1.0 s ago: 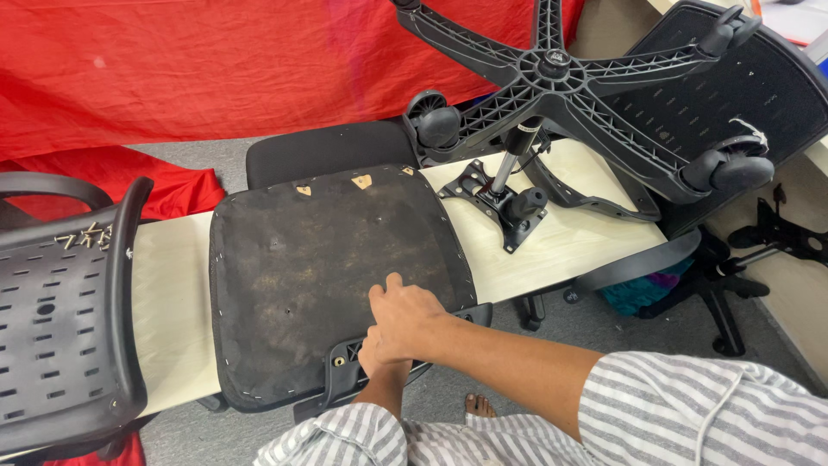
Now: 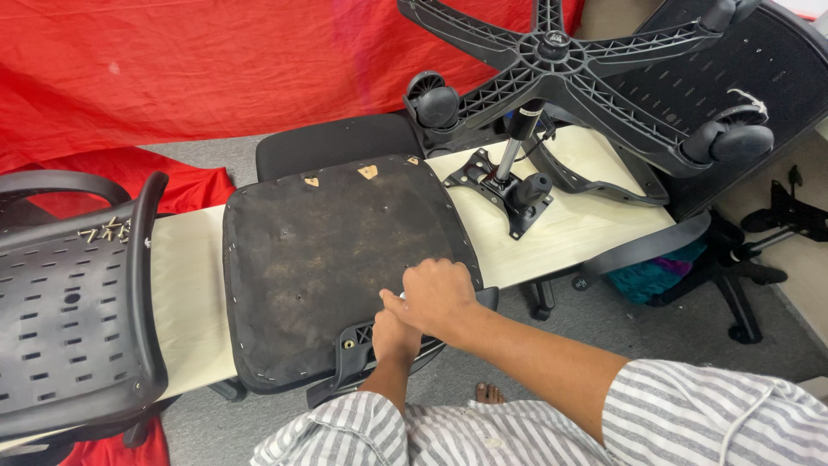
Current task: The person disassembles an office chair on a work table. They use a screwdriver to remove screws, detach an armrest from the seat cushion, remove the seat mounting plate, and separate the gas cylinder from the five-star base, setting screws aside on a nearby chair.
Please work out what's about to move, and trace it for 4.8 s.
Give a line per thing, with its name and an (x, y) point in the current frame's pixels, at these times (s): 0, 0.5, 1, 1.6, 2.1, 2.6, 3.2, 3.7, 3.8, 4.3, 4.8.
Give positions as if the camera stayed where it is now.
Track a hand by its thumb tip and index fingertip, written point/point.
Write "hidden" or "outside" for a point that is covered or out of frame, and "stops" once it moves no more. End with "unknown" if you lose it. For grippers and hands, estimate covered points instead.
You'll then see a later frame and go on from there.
screwdriver with black and white handle: (402, 299) (405, 310) (416, 312) (420, 316) (409, 305) (413, 315) stops
left hand: (421, 296)/(395, 297) (423, 307)/(410, 317) (425, 316)/(419, 319) (439, 332)/(419, 319) (424, 313)/(415, 317) (428, 312)/(420, 316) (426, 315)/(421, 316) (423, 317)/(417, 317) (424, 317)/(417, 315) (420, 315)/(416, 317) (426, 320)/(421, 315)
right hand: (386, 299)/(421, 289) (404, 315)/(396, 294) (431, 311)/(412, 292) (432, 309)/(429, 301) (410, 297)/(424, 290) (392, 301)/(424, 290) (413, 302)/(420, 297) (401, 304)/(430, 297) (400, 302)/(428, 287) (416, 299)/(422, 292) (405, 298)/(435, 298)

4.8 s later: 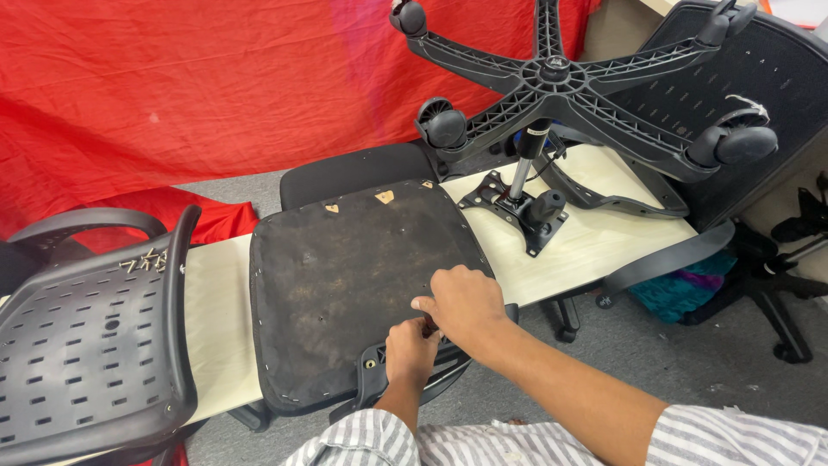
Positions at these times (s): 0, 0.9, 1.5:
right hand: (417, 306)/(447, 306) (425, 308)/(445, 299) (429, 319)/(431, 311)

